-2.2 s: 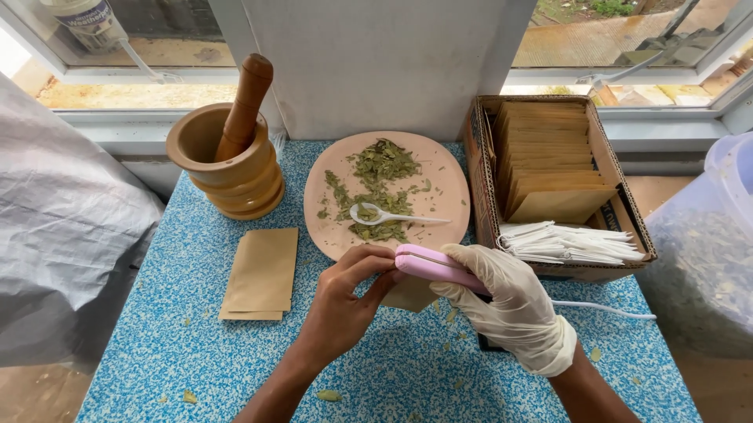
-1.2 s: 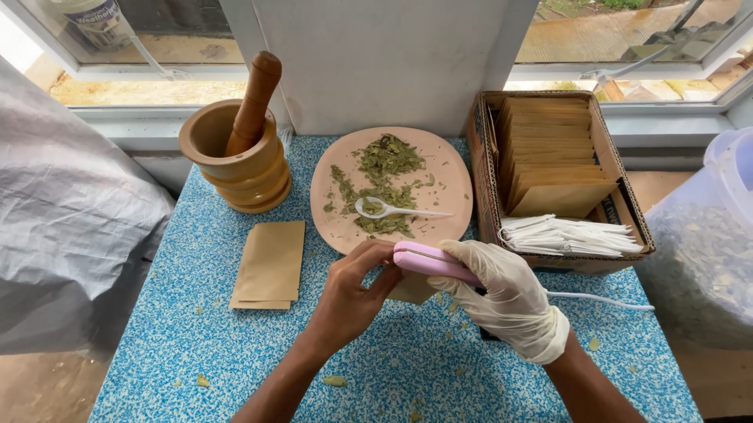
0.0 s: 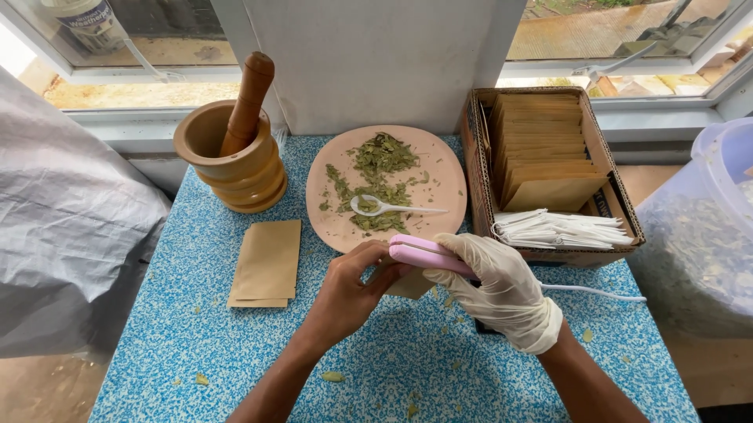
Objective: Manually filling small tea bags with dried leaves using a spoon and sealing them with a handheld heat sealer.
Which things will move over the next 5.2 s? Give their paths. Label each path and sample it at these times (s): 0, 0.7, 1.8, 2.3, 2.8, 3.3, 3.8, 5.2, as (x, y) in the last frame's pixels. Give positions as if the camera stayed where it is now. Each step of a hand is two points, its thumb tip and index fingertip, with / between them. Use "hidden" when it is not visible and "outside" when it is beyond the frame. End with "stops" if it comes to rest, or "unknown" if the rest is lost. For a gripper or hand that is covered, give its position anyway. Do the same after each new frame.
pink handheld heat sealer: (439, 257) (440, 257) (438, 256) (460, 245) (543, 274) (584, 322) (592, 329) (610, 336)
brown paper sachet: (409, 274) (409, 276) (406, 277) (409, 270) (411, 264) (411, 262) (411, 265) (545, 173)
left hand: (403, 268)/(412, 258) (404, 268)/(412, 257) (399, 263)/(407, 252) (398, 260)/(403, 252) (394, 260)/(397, 250) (393, 259)/(394, 245) (394, 261)/(396, 247) (510, 177)/(513, 167)
right hand: (431, 266)/(437, 241) (430, 266)/(437, 239) (425, 266)/(432, 238) (441, 269)/(448, 224) (519, 298)/(501, 245) (576, 352)/(580, 327) (556, 352)/(566, 278) (549, 172)/(542, 140)

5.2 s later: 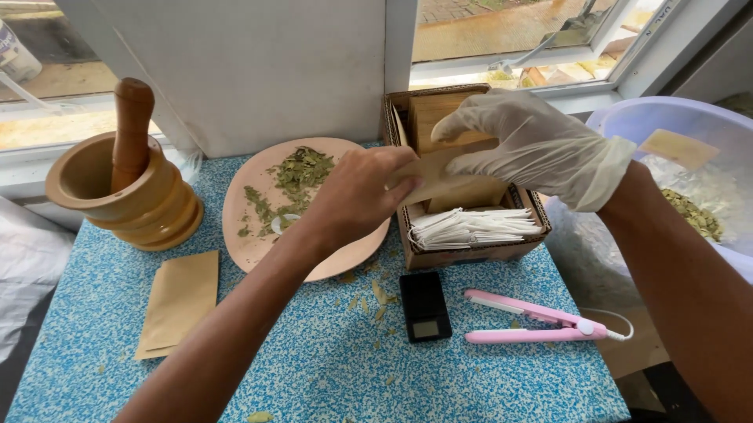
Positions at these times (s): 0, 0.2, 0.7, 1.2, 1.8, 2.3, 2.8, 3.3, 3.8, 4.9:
brown paper sachet: (447, 174) (461, 179) (464, 182) (466, 187) (467, 191) (468, 192) (469, 192) (473, 187) (477, 185) (482, 181)
left hand: (415, 181)/(419, 170) (434, 178)/(425, 186) (449, 185)/(454, 166) (448, 184)/(452, 165) (447, 184)/(445, 171) (447, 181)/(450, 171) (449, 176)/(458, 176) (446, 178)/(456, 179) (457, 192)/(459, 177) (459, 173)/(465, 166)
right hand: (447, 173)/(439, 141) (473, 160)/(463, 160) (466, 173)/(473, 152) (470, 171)/(481, 153) (472, 176)/(475, 154) (472, 178)/(476, 162) (483, 178)/(487, 160) (485, 209)/(483, 206) (454, 215)/(454, 222) (455, 227)/(471, 238)

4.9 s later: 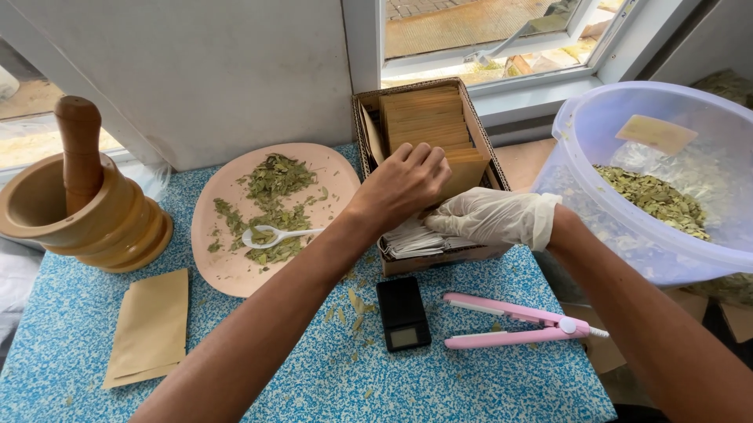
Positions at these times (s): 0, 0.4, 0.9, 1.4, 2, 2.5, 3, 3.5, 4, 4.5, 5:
brown paper sachet: (454, 179) (455, 180) (453, 184) (448, 187) (456, 194) stops
small white tea bag: hidden hidden hidden hidden hidden (470, 201) (464, 199) (352, 242) (290, 306) (300, 310) (295, 326)
left hand: (430, 172)/(435, 164) (433, 176)/(433, 173) (423, 199)/(451, 159) (442, 196)/(459, 161) (449, 190)/(442, 187) (463, 203)/(455, 208) (452, 196)/(452, 182) (332, 238)/(339, 238) (293, 306)/(288, 301) (299, 312)/(299, 314) (301, 321)/(293, 321)
right hand: (428, 229)/(448, 238) (427, 227)/(447, 238) (431, 226)/(439, 235) (453, 203)/(441, 202) (479, 217)/(472, 214) (478, 208)/(475, 210) (469, 186)/(468, 193) (348, 224)/(342, 220) (293, 286)/(285, 283) (310, 292)/(299, 286) (301, 299)/(300, 301)

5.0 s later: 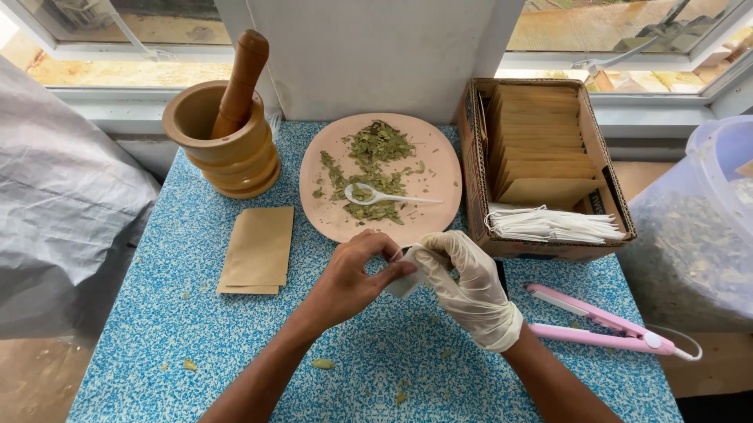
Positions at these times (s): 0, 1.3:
left hand: (409, 270)/(401, 269) (401, 249)/(409, 240)

